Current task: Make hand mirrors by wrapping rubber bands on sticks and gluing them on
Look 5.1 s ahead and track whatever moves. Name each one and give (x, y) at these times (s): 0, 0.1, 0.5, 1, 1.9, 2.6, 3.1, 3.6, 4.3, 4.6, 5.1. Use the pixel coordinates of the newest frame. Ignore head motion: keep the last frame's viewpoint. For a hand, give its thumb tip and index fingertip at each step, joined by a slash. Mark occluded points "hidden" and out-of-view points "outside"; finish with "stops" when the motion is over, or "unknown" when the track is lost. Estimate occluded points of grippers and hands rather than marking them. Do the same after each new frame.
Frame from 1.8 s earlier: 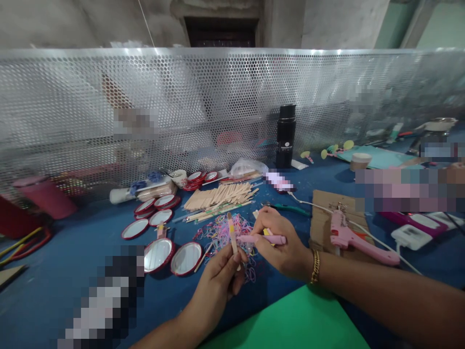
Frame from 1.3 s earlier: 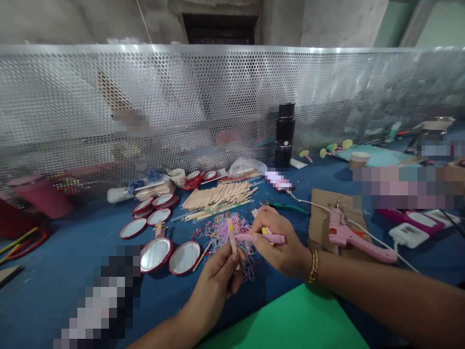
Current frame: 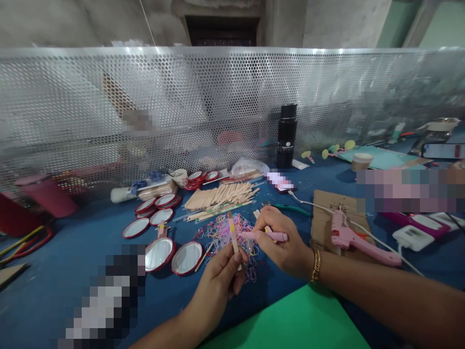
pink highlighter pen: (263, 236) (262, 237) (260, 239) (263, 235) (262, 228) (262, 230) (261, 229) (259, 230) (258, 229) (258, 230) (262, 226)
right hand: (259, 234)/(260, 240) (258, 234)/(259, 242) (257, 235)/(259, 243) (259, 232)/(261, 240) (254, 229)/(252, 230) (254, 229)/(252, 231) (255, 228)/(256, 234) (254, 229)/(257, 235) (254, 228)/(257, 234) (253, 230)/(256, 236) (255, 224)/(258, 231)

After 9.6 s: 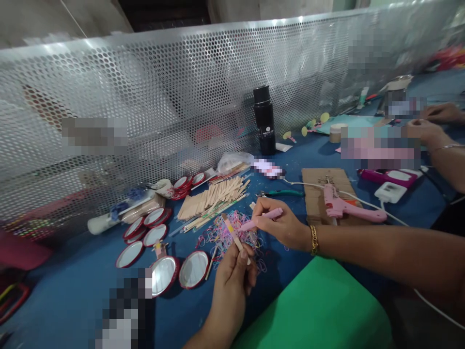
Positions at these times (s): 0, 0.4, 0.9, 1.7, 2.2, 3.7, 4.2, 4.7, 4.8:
wooden craft stick with yellow band: (237, 239) (237, 240) (235, 239) (229, 239) (230, 231) (250, 217) (248, 226) (243, 232) (238, 230)
pink highlighter pen: (260, 220) (260, 222) (262, 219) (262, 215) (262, 216) (269, 208) (267, 213) (264, 215) (264, 207)
left hand: (250, 245)/(253, 255) (251, 245)/(254, 256) (249, 246)/(253, 255) (245, 241)/(245, 249) (249, 236)/(253, 245) (247, 236)/(249, 252) (235, 228)/(235, 220) (247, 231)/(246, 230) (242, 231)/(239, 230)
right hand: (254, 221)/(260, 227) (254, 223)/(260, 229) (256, 220)/(262, 226) (250, 220)/(246, 216) (250, 227)/(246, 220) (251, 221)/(255, 207) (250, 225)/(252, 210) (248, 228)/(251, 213) (250, 216)/(253, 202)

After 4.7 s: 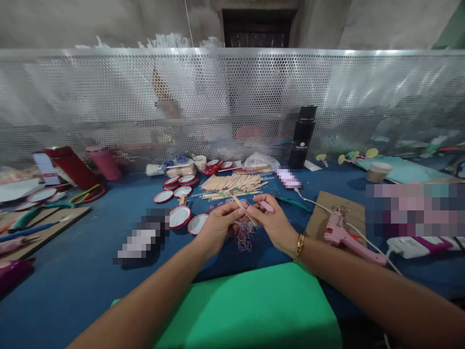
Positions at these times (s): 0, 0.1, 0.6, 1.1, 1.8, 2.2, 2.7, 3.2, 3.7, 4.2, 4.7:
wooden craft stick with yellow band: (244, 209) (241, 206) (239, 205) (229, 196) (245, 212) (198, 182) (194, 184) (223, 198) (228, 206) (217, 198) (210, 196)
pink highlighter pen: (265, 205) (268, 199) (274, 178) (282, 169) (280, 171) (241, 217) (219, 236) (257, 199) (256, 199) (269, 192) (250, 213)
translucent pen cap: hidden hidden hidden (216, 236) (216, 236) (216, 236) (225, 230) (233, 224) (241, 219) (233, 211) (226, 203)
left hand: (247, 209)/(247, 211) (244, 207)/(242, 208) (246, 210)/(243, 212) (233, 197)/(229, 199) (248, 212)/(246, 216) (206, 183)/(203, 184) (196, 184)/(198, 181) (235, 203)/(230, 210) (249, 214)/(240, 214) (232, 200)/(230, 199) (227, 197)/(222, 203)
right hand: (249, 207)/(256, 200) (254, 200)/(261, 192) (274, 186)/(263, 178) (282, 175)/(279, 170) (283, 177)/(274, 174) (238, 231)/(234, 212) (218, 235)/(210, 224) (248, 209)/(246, 192) (246, 219)/(246, 194) (259, 192)/(253, 187) (247, 219)/(237, 207)

